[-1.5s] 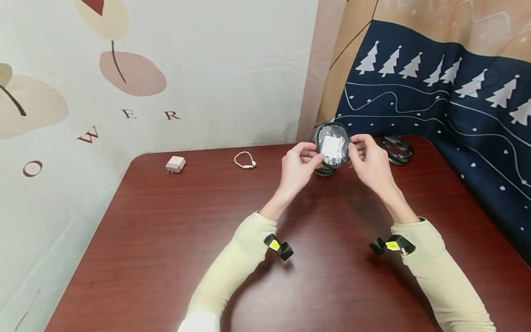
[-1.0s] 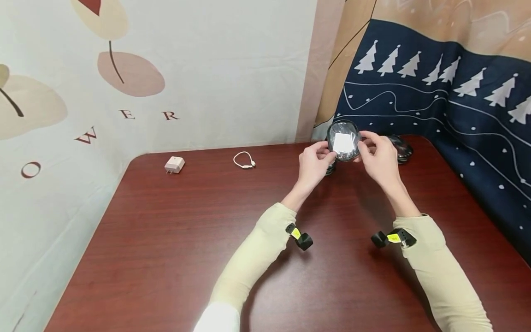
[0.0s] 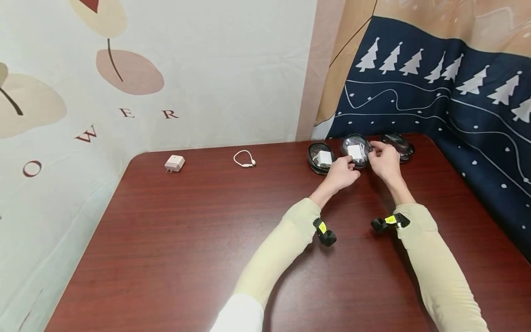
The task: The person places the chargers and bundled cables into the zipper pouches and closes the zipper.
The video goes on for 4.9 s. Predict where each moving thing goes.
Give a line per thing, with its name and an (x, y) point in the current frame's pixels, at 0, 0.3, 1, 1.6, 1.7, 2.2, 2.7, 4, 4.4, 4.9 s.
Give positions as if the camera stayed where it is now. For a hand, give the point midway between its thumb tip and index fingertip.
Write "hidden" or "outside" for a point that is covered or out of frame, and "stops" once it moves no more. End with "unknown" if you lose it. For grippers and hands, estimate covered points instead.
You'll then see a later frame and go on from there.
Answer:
left hand: (349, 162) (351, 164) (345, 162) (321, 157) (316, 156) (293, 157) (268, 154) (230, 162) stops
right hand: (366, 147) (367, 148) (367, 149) (371, 138) (374, 133) (386, 126) (380, 131) (388, 146) (391, 141) (394, 134)

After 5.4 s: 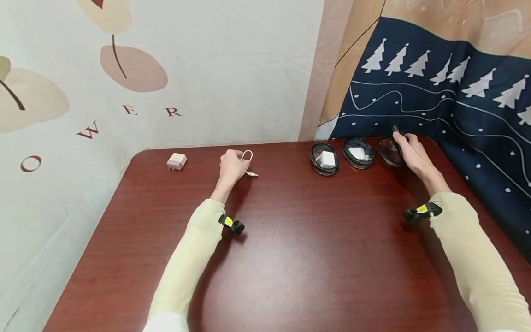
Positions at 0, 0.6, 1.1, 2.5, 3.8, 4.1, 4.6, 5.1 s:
clear zipper pouch with black trim: (392, 149) (380, 147) (363, 146) (319, 164) (307, 165) stops
short white looped cable: (248, 162) (258, 159) (267, 156) (299, 159) (300, 163) (302, 164) stops
left hand: (238, 158) (250, 157) (259, 153) (292, 154) (291, 157) (289, 160) stops
right hand: (397, 133) (384, 129) (363, 129) (314, 148) (300, 145) (303, 145) stops

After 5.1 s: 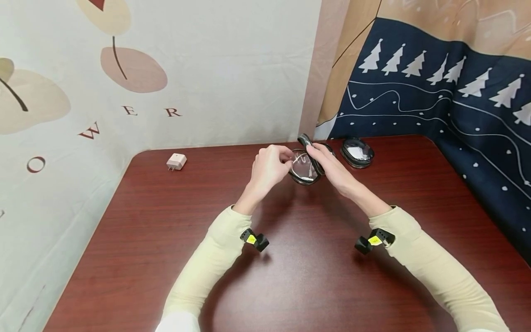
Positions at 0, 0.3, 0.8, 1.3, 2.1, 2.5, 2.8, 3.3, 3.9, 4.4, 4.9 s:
clear zipper pouch with black trim: (307, 164) (308, 164) (307, 164) (308, 163) (312, 165) (313, 167) stops
short white looped cable: (302, 166) (304, 167) (304, 166) (304, 166) (309, 166) (311, 169) stops
white wall charger: (177, 161) (177, 161) (177, 161) (177, 161) (177, 161) (177, 161) (177, 161) (178, 161) (179, 161) (184, 160) (200, 155)
left hand: (285, 159) (284, 156) (278, 158) (267, 158) (221, 157) (199, 155) (188, 154) (176, 158) (171, 160) (176, 159) (193, 155)
right hand: (303, 146) (305, 146) (307, 145) (306, 146) (312, 147) stops

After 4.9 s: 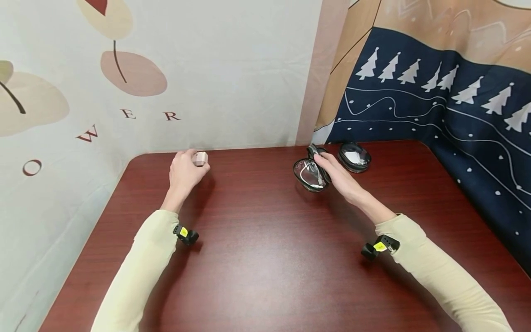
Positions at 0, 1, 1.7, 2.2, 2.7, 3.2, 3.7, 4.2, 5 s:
clear zipper pouch with black trim: (311, 173) (305, 173) (295, 175) (292, 177) stops
short white looped cable: (309, 175) (303, 175) (293, 178) (292, 184) hidden hidden hidden (290, 185) (287, 185)
white wall charger: (199, 159) (241, 159) (264, 166) (277, 169) (284, 173) (287, 177) stops
left hand: (192, 158) (236, 158) (260, 163) (272, 168) (281, 172) (285, 179) (285, 180) (271, 165) (272, 169)
right hand: (311, 155) (304, 155) (293, 157) (287, 159) (284, 160) (285, 159) (287, 160) (290, 158) (285, 161)

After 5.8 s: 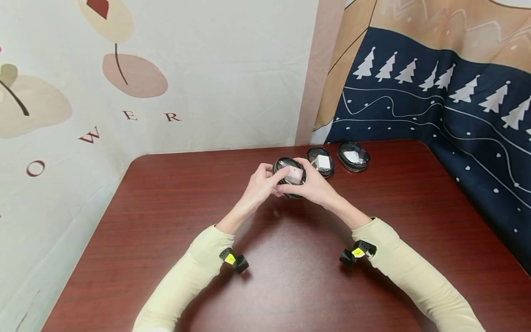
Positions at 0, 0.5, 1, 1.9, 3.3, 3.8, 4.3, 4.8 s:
clear zipper pouch with black trim: (290, 176) (289, 178) (287, 178) (279, 172) (282, 188) (282, 194) (282, 190) (278, 182)
short white looped cable: (285, 181) (285, 180) (286, 183) (280, 177) (289, 191) (287, 197) (289, 191) (287, 183)
white wall charger: (293, 174) (291, 173) (287, 175) (281, 168) (280, 184) (280, 189) (279, 185) (275, 178)
left hand: (276, 170) (275, 173) (273, 172) (266, 167) (275, 188) (277, 196) (277, 192) (271, 184)
right hand: (280, 173) (280, 168) (287, 161) (290, 167) (293, 178) (292, 180) (296, 179) (298, 179)

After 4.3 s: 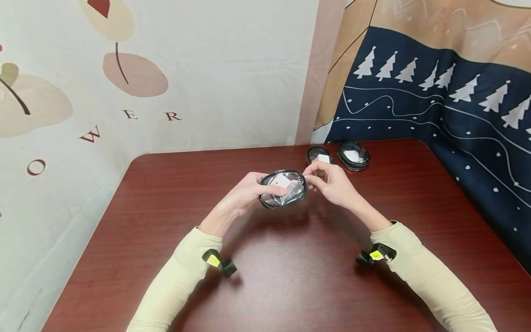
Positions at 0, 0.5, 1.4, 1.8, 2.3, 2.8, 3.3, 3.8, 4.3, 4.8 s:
clear zipper pouch with black trim: (283, 189) (279, 181) (277, 170) (279, 168) (276, 170) (284, 194) (284, 192) (272, 183) (272, 174) (272, 165)
short white looped cable: (290, 190) (287, 182) (286, 170) (288, 166) (278, 176) (289, 192) (292, 192) (279, 182) (279, 171) (278, 162)
white wall charger: (280, 184) (275, 177) (272, 166) (275, 164) (270, 170) (283, 197) (281, 195) (269, 186) (271, 178) (272, 170)
left hand: (277, 191) (272, 183) (270, 169) (274, 167) (272, 170) (279, 190) (278, 189) (264, 179) (265, 168) (264, 160)
right hand: (297, 178) (299, 178) (290, 187) (285, 189) (293, 177) (292, 177) (294, 176) (296, 183) (295, 186) (287, 187)

